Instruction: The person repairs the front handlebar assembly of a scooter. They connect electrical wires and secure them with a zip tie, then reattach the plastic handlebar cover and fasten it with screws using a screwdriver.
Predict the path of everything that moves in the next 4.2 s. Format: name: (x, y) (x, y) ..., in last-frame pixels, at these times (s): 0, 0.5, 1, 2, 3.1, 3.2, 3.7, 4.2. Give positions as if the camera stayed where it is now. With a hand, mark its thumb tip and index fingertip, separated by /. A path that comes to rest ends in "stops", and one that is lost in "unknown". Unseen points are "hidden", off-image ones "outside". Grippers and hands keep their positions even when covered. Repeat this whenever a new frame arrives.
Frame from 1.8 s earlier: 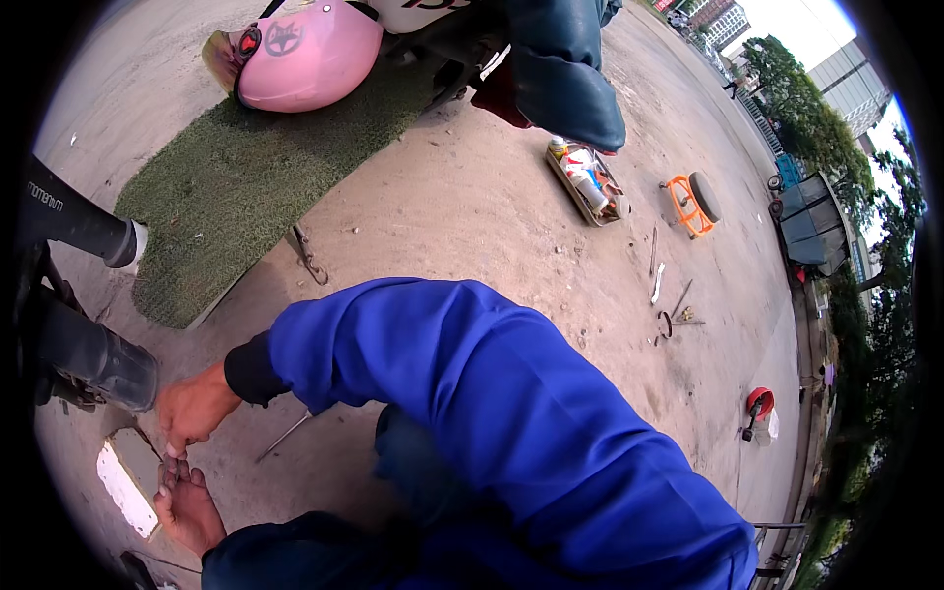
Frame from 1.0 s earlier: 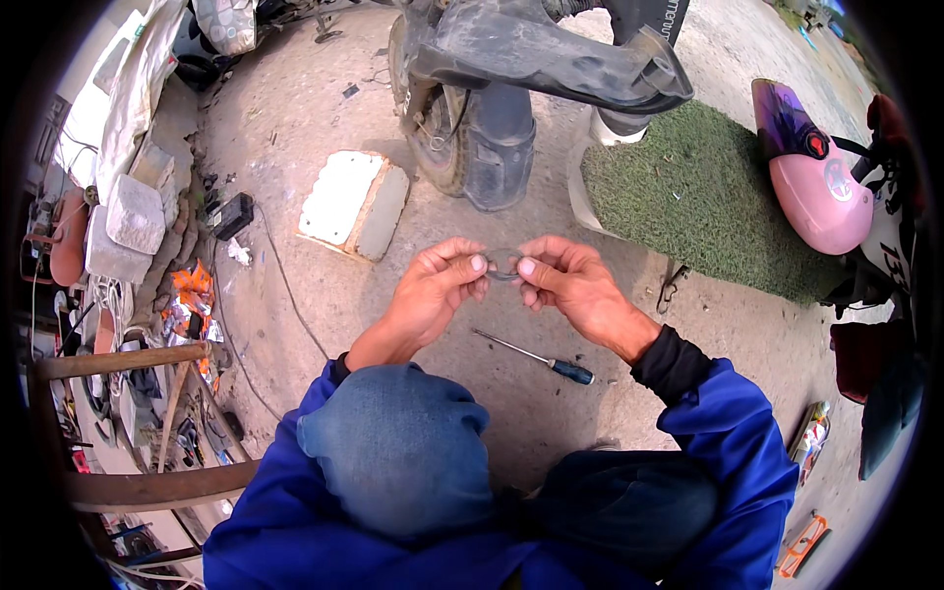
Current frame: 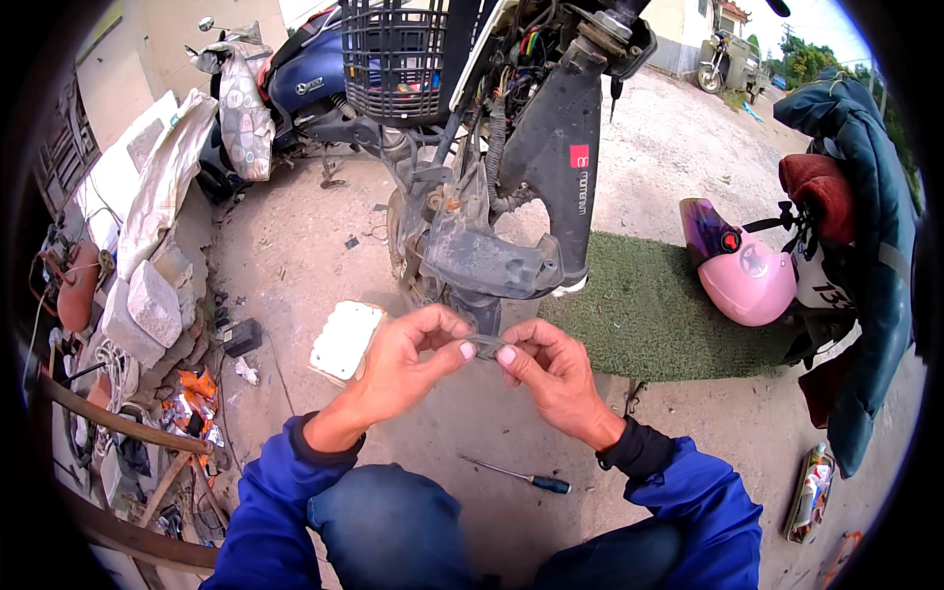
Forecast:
thin black tie wire: (485, 344) (525, 107) (521, 140) (506, 144) (507, 133) (504, 130) (503, 140) (503, 141)
left hand: (470, 347)/(470, 338) (512, 110)/(503, 111) (504, 134)/(508, 134) (485, 122)/(482, 124) (491, 123)/(491, 115) (487, 124)/(491, 123) (491, 137)/(500, 128) (492, 139)/(495, 125)
right hand: (500, 353)/(497, 348) (542, 126)/(543, 132) (540, 153)/(540, 159) (528, 162)/(529, 154) (523, 143)/(529, 129) (520, 141)/(521, 128) (508, 161)/(519, 137) (498, 159)/(514, 141)

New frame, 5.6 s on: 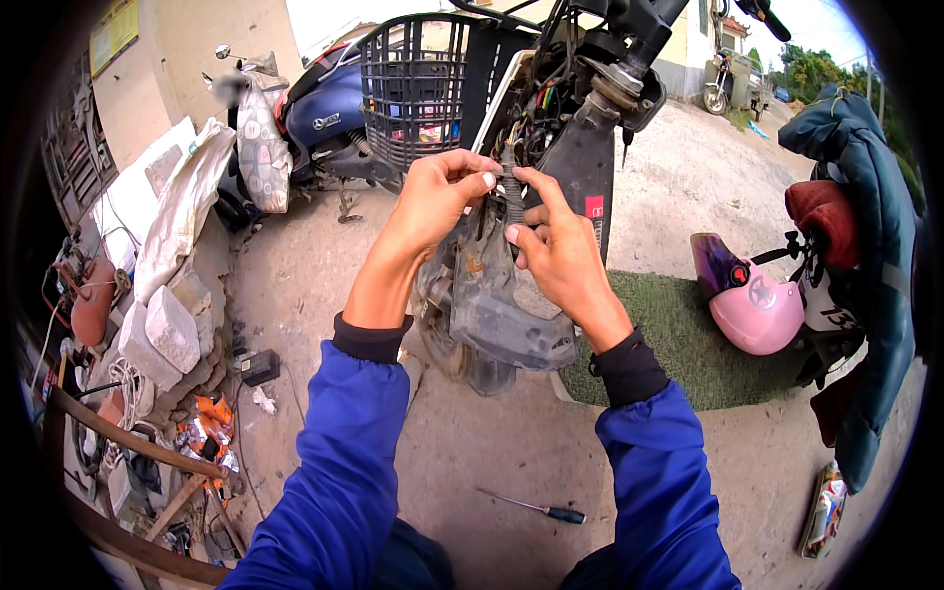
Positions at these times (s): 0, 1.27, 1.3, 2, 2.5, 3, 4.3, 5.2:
thin black tie wire: (506, 176) (509, 181) (508, 181) (498, 169) (509, 165) (521, 162) (509, 164) (510, 184)
left hand: (492, 180)/(498, 171) (492, 183)/(478, 187) (494, 182)/(480, 188) (477, 171)/(470, 161) (499, 191)/(502, 191) (505, 125)/(498, 114) (493, 169)/(495, 155) (497, 188)/(493, 182)
right hand: (511, 234)/(519, 175) (514, 227)/(519, 175) (513, 227)/(519, 177) (514, 223)/(533, 173) (513, 222)/(532, 172) (528, 212)/(542, 168) (509, 216)/(526, 160) (511, 211)/(526, 179)

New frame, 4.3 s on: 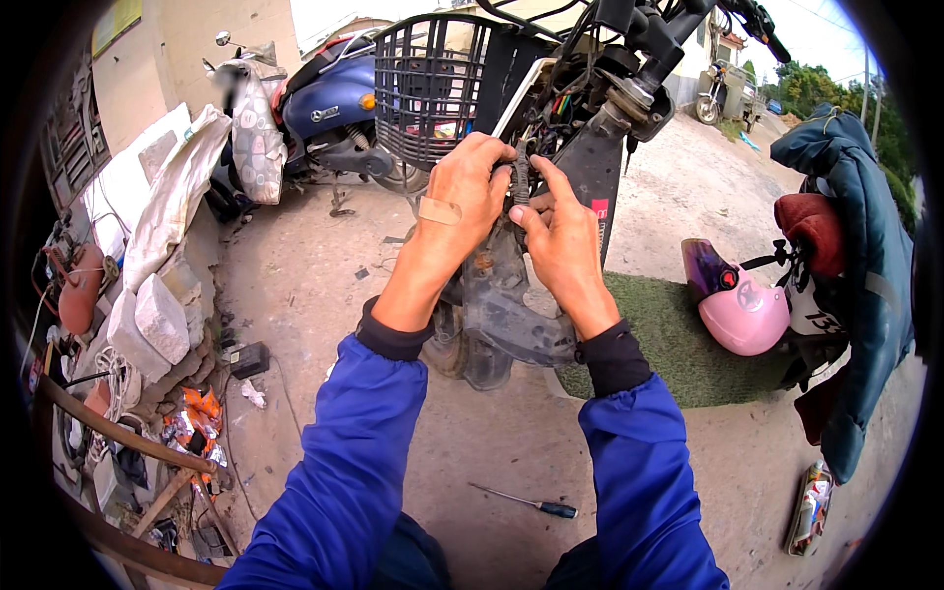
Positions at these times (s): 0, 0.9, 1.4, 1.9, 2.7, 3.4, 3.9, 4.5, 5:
thin black tie wire: (519, 165) (519, 184) (512, 181) (529, 182) (554, 184) (547, 197) (522, 196) stops
gray tape-wrapped wiring harness: (521, 189) (521, 188) (515, 189) (524, 224) (521, 202) (518, 201) (521, 203) stops
left hand: (503, 169)/(506, 155) (506, 187)/(502, 181) (493, 171)/(489, 176) (535, 163)/(530, 154) (528, 194)/(511, 165) (525, 200)/(522, 170) (510, 205)/(515, 170) (500, 183)/(504, 166) (502, 189)/(510, 179)
right hand: (516, 215)/(534, 162) (518, 210)/(534, 180) (513, 210)/(530, 179) (527, 190)/(534, 174) (591, 170)/(586, 181) (558, 213)/(566, 228) (530, 215)/(536, 222) (520, 223)/(533, 209) (520, 220)/(534, 207)

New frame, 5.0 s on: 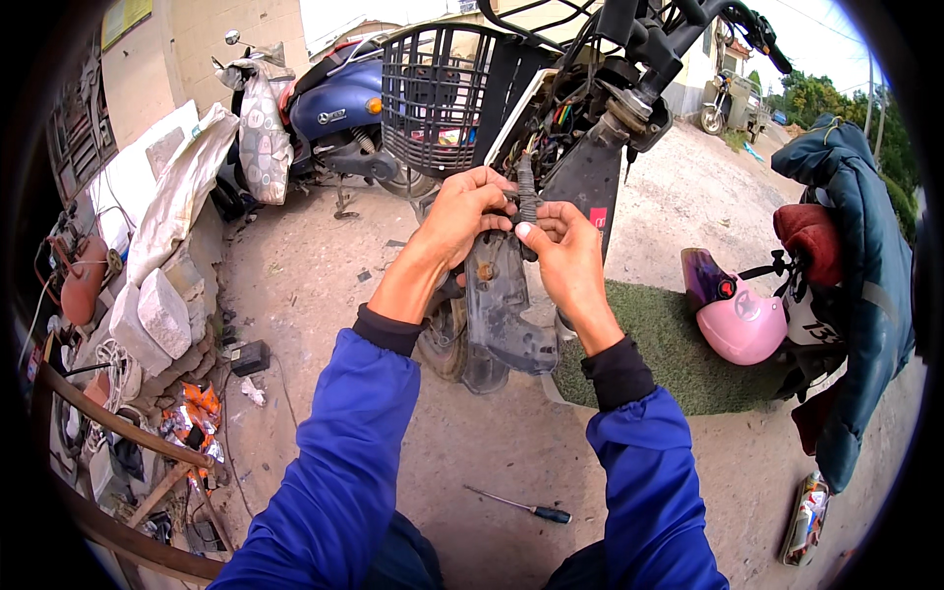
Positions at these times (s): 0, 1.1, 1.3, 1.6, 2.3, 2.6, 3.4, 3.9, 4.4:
thin black tie wire: (521, 196) (518, 185) (527, 176) (534, 172) (505, 170) (513, 164) (528, 148) (531, 149) hidden
gray tape-wrapped wiring harness: (527, 206) (530, 184) (534, 185) (538, 186) (505, 182) (515, 180) (528, 169) (526, 181) (525, 178)
left hand: (502, 196)/(511, 186) (503, 174)/(499, 153) (502, 171)/(499, 159) (512, 158)/(506, 165) (494, 156)/(491, 156) (496, 154)/(497, 153) (516, 136)/(514, 132) (523, 139)/(527, 131) (524, 139)/(524, 134)
right hand: (519, 226)/(534, 214) (531, 211)/(554, 186) (535, 214)/(555, 181) (539, 215)/(556, 189) (497, 208)/(516, 214) (503, 206)/(524, 213) (513, 205)/(534, 211) (516, 226)/(538, 183) (519, 213)/(533, 158)

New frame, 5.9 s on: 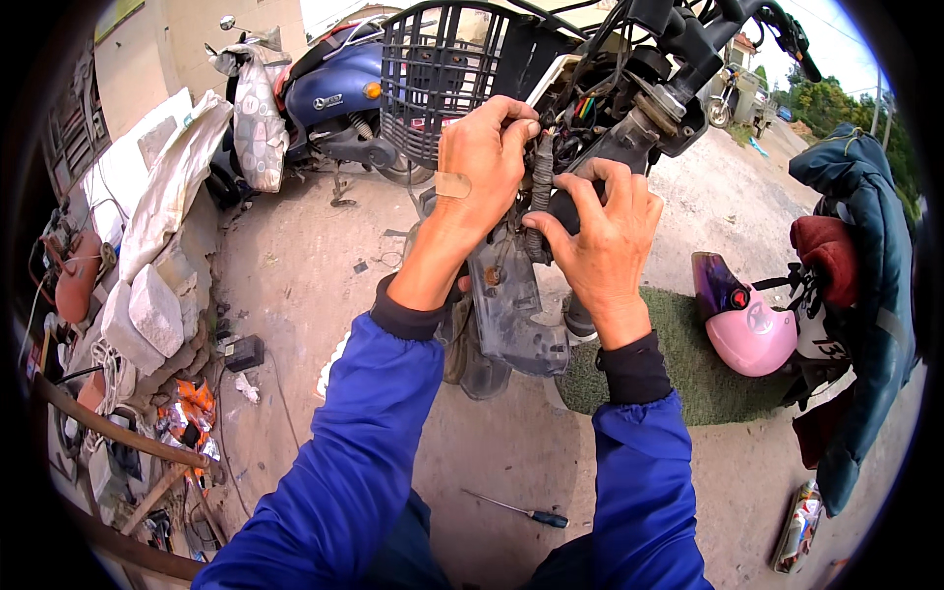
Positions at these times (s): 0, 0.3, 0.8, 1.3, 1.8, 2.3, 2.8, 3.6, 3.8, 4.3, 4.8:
thin black tie wire: (544, 134) (542, 139) (542, 133) (548, 144) (558, 149) (559, 161) (570, 169) (559, 161) (564, 157) hidden hidden
gray tape-wrapped wiring harness: (541, 184) (538, 197) (539, 191) (543, 199) (551, 205) (557, 182) (570, 182) (549, 201) (558, 170) stops
left hand: (528, 122)/(529, 119) (525, 121)/(526, 119) (526, 118)/(527, 114) (542, 128)/(537, 115) (552, 135)/(544, 126) (553, 173)/(551, 148) (578, 192)/(551, 163) (556, 180)/(540, 163) (560, 181)/(547, 164) (565, 183)/(549, 179) (578, 183)/(547, 179)
right hand: (537, 221)/(563, 179) (535, 268)/(564, 191) (545, 258)/(561, 204) (558, 194)/(568, 173) (561, 161)/(566, 153) (570, 159)/(575, 154) (600, 164)/(588, 139) (586, 165)/(591, 138) (590, 167)/(583, 141) (569, 161)/(558, 139) (580, 152)/(582, 146)

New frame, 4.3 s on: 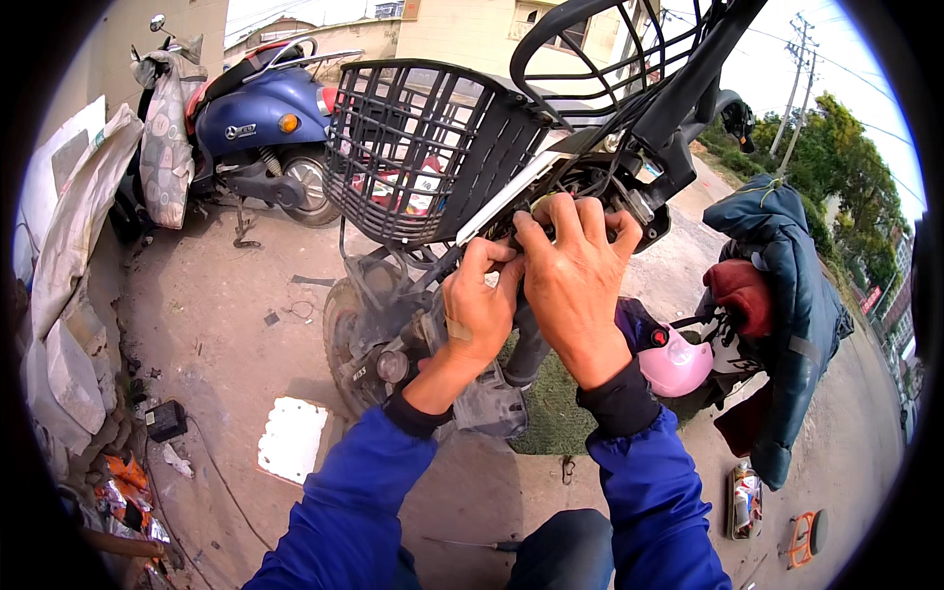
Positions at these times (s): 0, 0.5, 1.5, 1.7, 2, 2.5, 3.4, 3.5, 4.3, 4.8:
thin black tie wire: hidden hidden (534, 239) (530, 240) (525, 242) (518, 241) (493, 245) (497, 246) hidden hidden
gray tape-wrapped wiring harness: (518, 251) (521, 254) (528, 257) (523, 253) (514, 287) (516, 275) (489, 272) (491, 275) hidden hidden
left hand: (520, 259)/(505, 255) (533, 260)/(504, 256) (546, 281)/(520, 233) (537, 276)/(517, 230) (522, 251)/(516, 230) (507, 235)/(506, 239) (498, 246)/(481, 225) (508, 251)/(487, 227) (515, 248)/(498, 244) (511, 243)/(495, 236)
right hand: (535, 246)/(527, 225) (542, 234)/(546, 230) (560, 241)/(563, 232) (541, 221)/(551, 212) (530, 225)/(541, 220) (516, 307)/(542, 273) (476, 293)/(501, 268) (477, 293)/(503, 268) (485, 290)/(500, 275) (477, 294)/(499, 265)

